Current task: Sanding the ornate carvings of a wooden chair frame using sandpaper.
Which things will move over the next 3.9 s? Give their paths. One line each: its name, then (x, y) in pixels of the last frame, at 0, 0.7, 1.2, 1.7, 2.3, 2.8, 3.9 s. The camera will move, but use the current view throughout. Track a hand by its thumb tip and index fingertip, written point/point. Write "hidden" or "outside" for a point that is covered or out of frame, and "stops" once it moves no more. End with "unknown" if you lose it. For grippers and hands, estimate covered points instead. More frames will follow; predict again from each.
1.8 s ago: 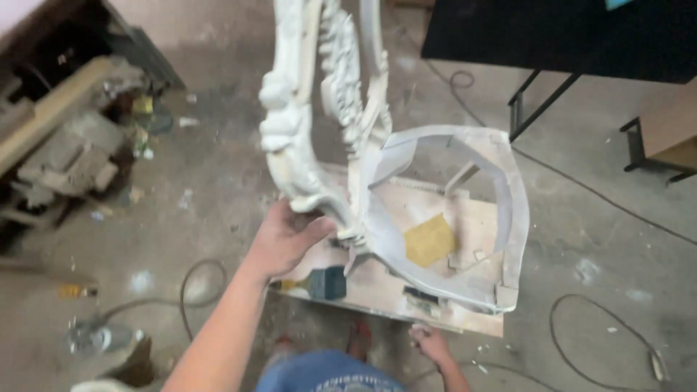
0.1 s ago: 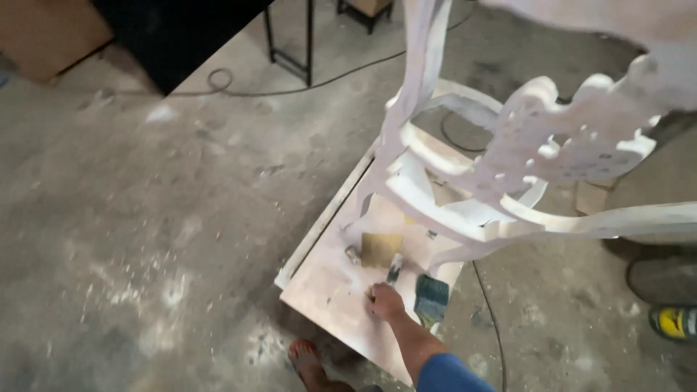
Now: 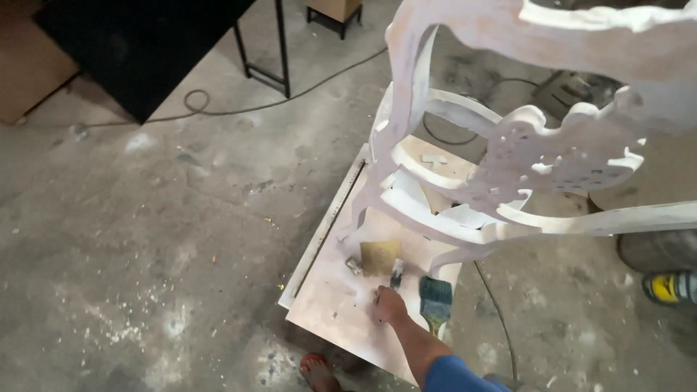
small folded yellow sandpaper strip: (377, 296) (199, 377) (189, 377) outside outside (631, 319) outside
right hand: (377, 305)/(379, 303) outside outside outside outside (617, 343)/(620, 311) outside

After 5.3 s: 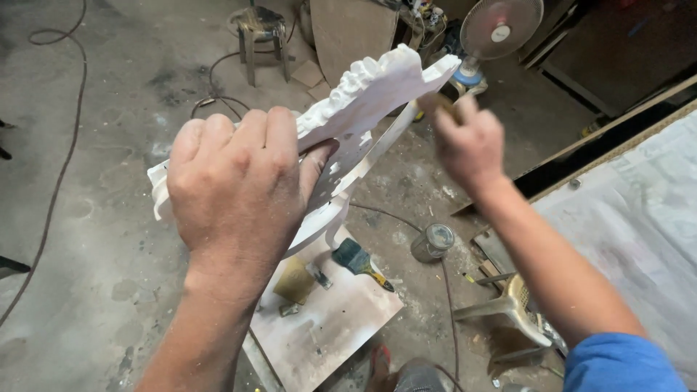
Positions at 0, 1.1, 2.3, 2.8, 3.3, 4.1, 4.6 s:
small folded yellow sandpaper strip: (435, 103) (368, 170) (346, 196) (325, 249) (336, 274) (349, 303) (366, 330)
left hand: (328, 146)/(273, 156) (332, 147)/(272, 151) (333, 147)/(273, 148) (350, 132)/(276, 147) (336, 124)/(280, 146) (259, 288)/(283, 248) (273, 325)/(260, 298)
right hand: (429, 110)/(428, 108) (371, 187)/(364, 181) (349, 203)/(342, 185) (338, 257)/(333, 259) (270, 270)/(273, 280) (348, 316)/(352, 315) (363, 337)/(368, 337)

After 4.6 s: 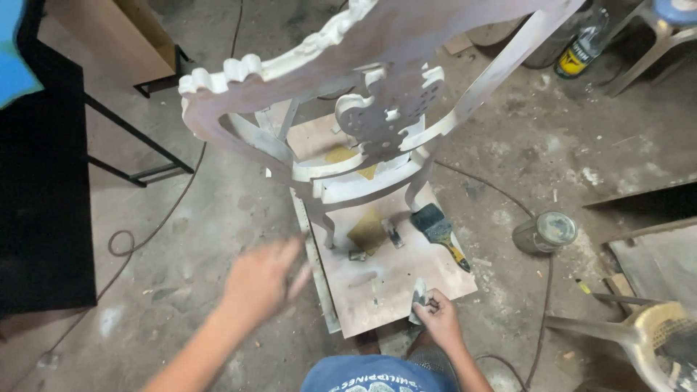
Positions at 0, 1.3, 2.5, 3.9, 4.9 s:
small folded yellow sandpaper strip: (419, 298) outside outside (411, 291) (441, 293)
left hand: (313, 265)/(308, 237) outside outside (389, 308)/(385, 302) (429, 310)/(428, 304)
right hand: (415, 305)/(420, 306) outside outside (425, 300)/(432, 295) (460, 309)/(457, 300)

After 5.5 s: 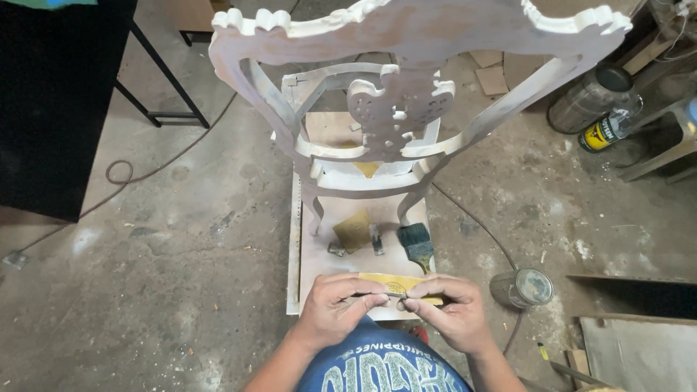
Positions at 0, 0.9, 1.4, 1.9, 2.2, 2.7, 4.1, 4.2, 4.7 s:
small folded yellow sandpaper strip: (392, 284) (391, 283) (392, 288) (388, 282) (389, 276) (386, 280) (379, 283) (377, 283) (380, 277)
left hand: (385, 298)/(385, 291) (382, 298)/(381, 292) (381, 303)/(384, 295) (384, 301)/(387, 296) (383, 293)/(384, 286) (383, 295)/(385, 290) (353, 294)/(363, 292) (353, 294)/(362, 292) (371, 292)/(369, 285)
right hand: (406, 304)/(408, 296) (403, 305)/(412, 297) (395, 304)/(393, 295) (395, 304)/(393, 292) (395, 296)/(392, 286) (394, 297)/(395, 287) (406, 294)/(399, 287) (408, 294)/(398, 288) (396, 297)/(398, 289)

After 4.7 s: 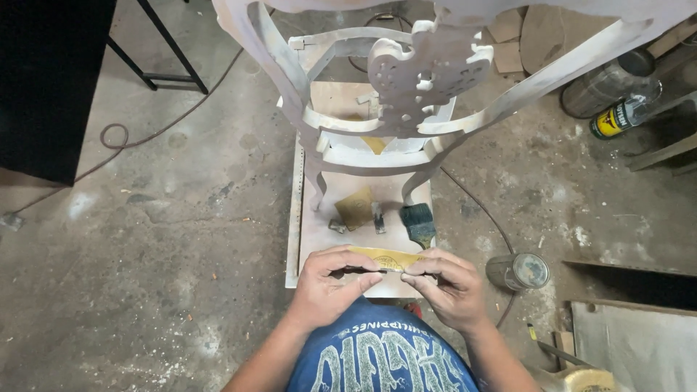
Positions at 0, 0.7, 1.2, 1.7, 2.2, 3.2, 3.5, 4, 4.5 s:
small folded yellow sandpaper strip: (389, 260) (384, 239) (380, 248) (375, 257) (372, 261) (370, 278) (365, 275) (362, 267) (362, 258)
left hand: (379, 275)/(377, 268) (371, 245)/(367, 240) (375, 252)/(372, 225) (376, 259)/(373, 251) (366, 257)/(368, 251) (372, 275)/(371, 272) (366, 271)/(366, 273) (372, 268)/(365, 265) (372, 260)/(367, 262)
right hand: (404, 281)/(406, 273) (394, 253)/(404, 257) (377, 263)/(381, 252) (372, 274)/(379, 273) (374, 275)/(378, 276) (365, 294)/(368, 298) (372, 294)/(370, 305) (367, 284)/(367, 287) (364, 275)/(365, 280)

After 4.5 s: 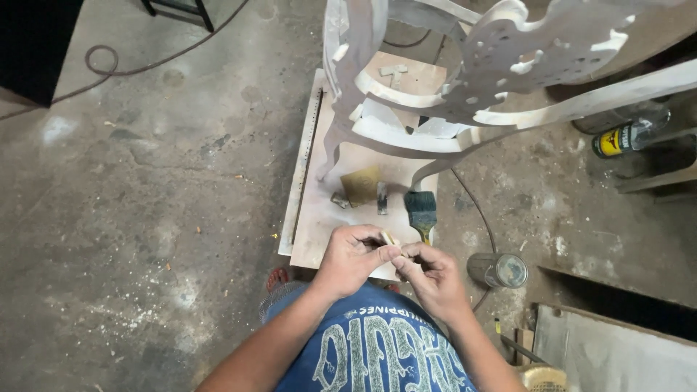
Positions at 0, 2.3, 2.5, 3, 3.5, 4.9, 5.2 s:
small folded yellow sandpaper strip: (392, 243) (454, 117) (452, 116) (455, 112) (452, 116) (469, 99) (470, 105)
left hand: (406, 247)/(398, 247) outside outside outside outside outside outside
right hand: (391, 260)/(390, 264) (453, 135)/(442, 132) (455, 124)/(446, 118) (455, 123)/(445, 123) (453, 124)/(441, 127) (465, 117)/(455, 121) (467, 118)/(457, 122)

